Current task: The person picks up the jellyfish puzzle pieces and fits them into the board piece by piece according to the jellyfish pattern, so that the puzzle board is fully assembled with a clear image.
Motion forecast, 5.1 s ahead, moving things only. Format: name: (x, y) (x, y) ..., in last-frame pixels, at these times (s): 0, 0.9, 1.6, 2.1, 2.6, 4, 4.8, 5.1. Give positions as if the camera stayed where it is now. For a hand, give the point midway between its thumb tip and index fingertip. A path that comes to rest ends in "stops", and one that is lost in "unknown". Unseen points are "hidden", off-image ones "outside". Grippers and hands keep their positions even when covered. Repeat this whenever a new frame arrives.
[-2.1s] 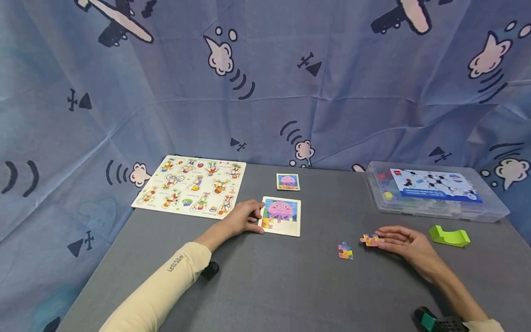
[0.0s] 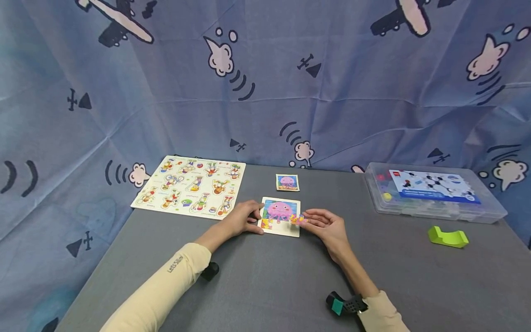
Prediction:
orange and pink puzzle piece: (298, 220) (279, 225) stops
right hand: (313, 218) (291, 222) (289, 222) (289, 219) (297, 215) (360, 250) (358, 249) (363, 243)

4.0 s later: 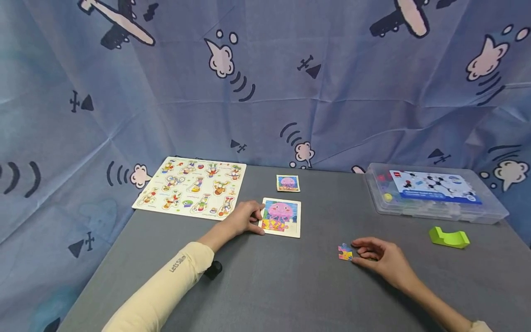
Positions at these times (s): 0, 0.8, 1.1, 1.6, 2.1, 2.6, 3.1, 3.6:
blue, purple and yellow puzzle piece: (345, 253) (347, 249) (351, 244) (351, 236) (335, 229) (317, 225) (297, 223) (291, 226)
right hand: (360, 250) (359, 250) (363, 243) (362, 236) (346, 229) (331, 224) (311, 222) (303, 224)

